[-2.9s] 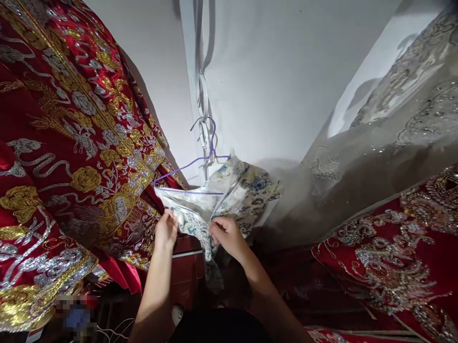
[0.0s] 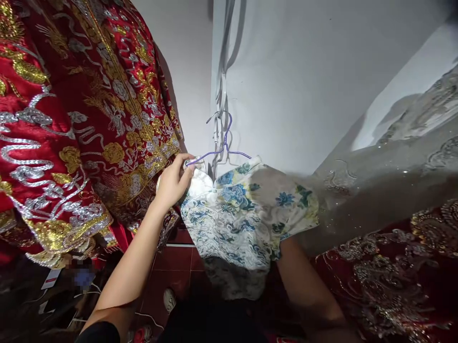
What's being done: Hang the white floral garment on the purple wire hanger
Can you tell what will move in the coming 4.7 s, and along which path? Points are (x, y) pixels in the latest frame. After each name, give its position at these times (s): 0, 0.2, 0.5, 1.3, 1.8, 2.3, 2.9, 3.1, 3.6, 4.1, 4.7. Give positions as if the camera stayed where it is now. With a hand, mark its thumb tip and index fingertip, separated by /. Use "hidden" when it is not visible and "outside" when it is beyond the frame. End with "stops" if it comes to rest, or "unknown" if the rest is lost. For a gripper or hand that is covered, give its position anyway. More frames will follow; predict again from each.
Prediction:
white floral garment: (236, 217) (229, 218) (227, 205) (179, 262) (200, 231) (217, 201) (218, 189) (219, 194) (220, 204) (204, 198) (215, 198)
purple wire hanger: (223, 164) (223, 163) (235, 155) (187, 221) (186, 185) (206, 157) (220, 157) (220, 167) (217, 166) (214, 164) (218, 164)
left hand: (192, 169)/(192, 159) (179, 172)/(180, 170) (180, 153)/(182, 152) (188, 230)/(198, 228) (172, 173)/(171, 170) (194, 207)/(197, 205) (202, 194)/(196, 188) (213, 206)/(205, 198) (198, 207)/(198, 206) (202, 218)/(207, 209) (216, 229)/(216, 221)

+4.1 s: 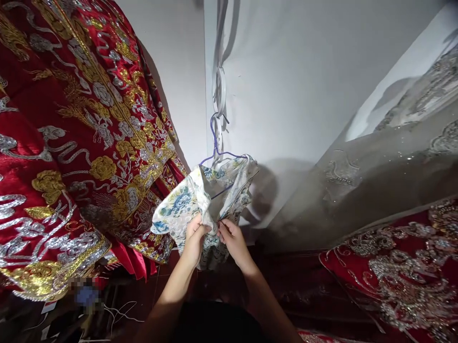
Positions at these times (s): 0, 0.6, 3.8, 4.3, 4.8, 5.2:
white floral garment: (209, 205) (221, 204) (216, 228) (212, 216) (225, 220) (231, 225)
left hand: (210, 228)/(214, 217) (224, 237)/(223, 227) (182, 218)/(179, 223) (175, 182)/(181, 170) (170, 171)/(171, 170) (184, 175)/(181, 172)
right hand: (218, 223)/(219, 231) (226, 195)/(224, 206) (254, 191)/(264, 202) (248, 197)/(250, 199) (286, 194)/(285, 196) (294, 177)/(267, 179)

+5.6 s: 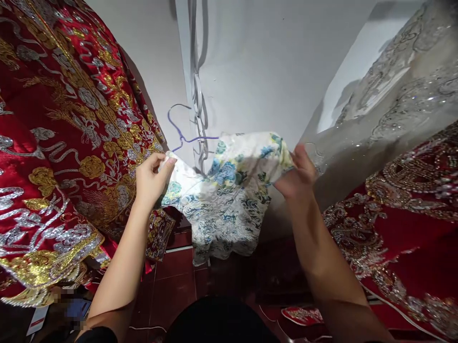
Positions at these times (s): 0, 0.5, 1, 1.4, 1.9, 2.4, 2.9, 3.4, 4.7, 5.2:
white floral garment: (225, 191) (187, 283) (222, 214) (208, 209) (198, 199) (203, 196) (201, 202) (207, 192) (213, 201) (236, 234)
purple wire hanger: (192, 152) (177, 225) (223, 148) (202, 168) (197, 168) (201, 163) (201, 163) (201, 163) (195, 164) (201, 166)
left hand: (174, 161)/(170, 164) (193, 180)/(209, 193) (152, 194)/(175, 192) (178, 219)/(177, 210) (185, 220)/(189, 216) (186, 216)/(189, 215) (178, 228)/(170, 231) (211, 228)/(211, 233) (172, 206)/(171, 208) (232, 220)/(233, 219)
right hand: (296, 143)/(258, 147) (215, 189)/(214, 174) (276, 164)/(270, 169) (261, 170)/(256, 175) (204, 216)/(205, 229) (210, 221)/(212, 228) (209, 222)/(214, 233) (209, 201)/(207, 209) (209, 227)/(207, 238) (241, 206)/(221, 205)

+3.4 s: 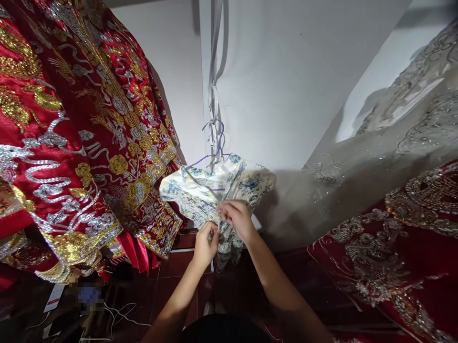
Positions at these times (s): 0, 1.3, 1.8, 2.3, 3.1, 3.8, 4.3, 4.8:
white floral garment: (216, 195) (222, 205) (243, 239) (223, 235) (206, 217) (222, 209) (230, 213) (217, 202)
purple wire hanger: (216, 167) (206, 169) (213, 171) (213, 171) (232, 166) (234, 167) (226, 166) (219, 163)
left hand: (218, 231)/(218, 236) (182, 207)/(181, 208) (240, 224)/(241, 224) (209, 239)/(203, 244) (171, 188)/(172, 193) (193, 170)/(198, 175) (186, 171)/(184, 180) (175, 174)/(174, 178)
right hand: (218, 204)/(215, 212) (216, 230)/(214, 240) (250, 211)/(229, 210) (232, 194)/(227, 183) (238, 197)/(239, 198) (268, 196)/(298, 166) (285, 174)/(280, 187) (268, 177)/(257, 176)

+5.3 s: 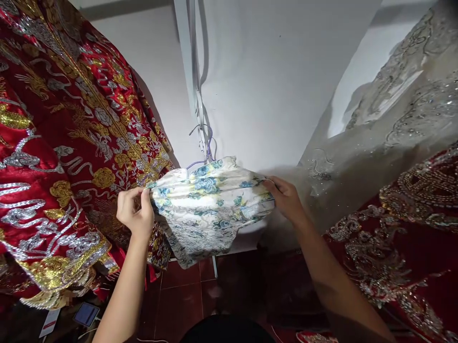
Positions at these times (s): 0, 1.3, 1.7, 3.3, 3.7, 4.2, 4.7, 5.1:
white floral garment: (209, 205) (218, 264) (188, 269) (211, 212) (199, 206) (197, 210) (217, 197) (213, 202)
purple wire hanger: (209, 170) (190, 217) (180, 219) (198, 178) (196, 177) (201, 178) (198, 171) (198, 171)
left hand: (148, 193)/(146, 192) (202, 208)/(207, 207) (194, 230)/(192, 237) (189, 210)/(189, 222) (191, 215)/(197, 221) (192, 216)/(194, 215) (212, 237)/(212, 241) (207, 231)/(208, 238)
right hand: (265, 183)/(259, 184) (245, 268)/(228, 231) (231, 208)/(229, 202) unknown

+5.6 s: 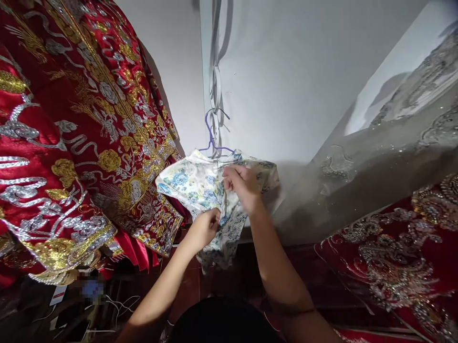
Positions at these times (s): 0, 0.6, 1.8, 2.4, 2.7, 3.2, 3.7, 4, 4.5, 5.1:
white floral garment: (215, 198) (211, 194) (214, 212) (224, 236) (227, 247) (214, 232) (225, 225) (211, 216) (230, 215) (231, 210)
purple wire hanger: (216, 157) (216, 157) (191, 163) (197, 161) (197, 161) (197, 161) (197, 161) (240, 164) (219, 158) (217, 160)
left hand: (217, 224)/(219, 225) (216, 235)/(217, 236) (170, 203)/(170, 207) (239, 213)/(241, 211) (214, 226)/(218, 236) (195, 222)/(194, 227) (185, 212)/(187, 211) (189, 177)/(195, 165) (181, 163)/(180, 160) (180, 166)/(178, 173)
right hand: (225, 169)/(223, 179) (218, 169)/(217, 176) (225, 209)/(229, 217) (239, 199)/(217, 210) (219, 228)/(223, 227) (233, 182)/(232, 186) (255, 186)/(261, 190) (234, 194)/(230, 185) (276, 177)/(275, 177) (277, 163)/(262, 170)

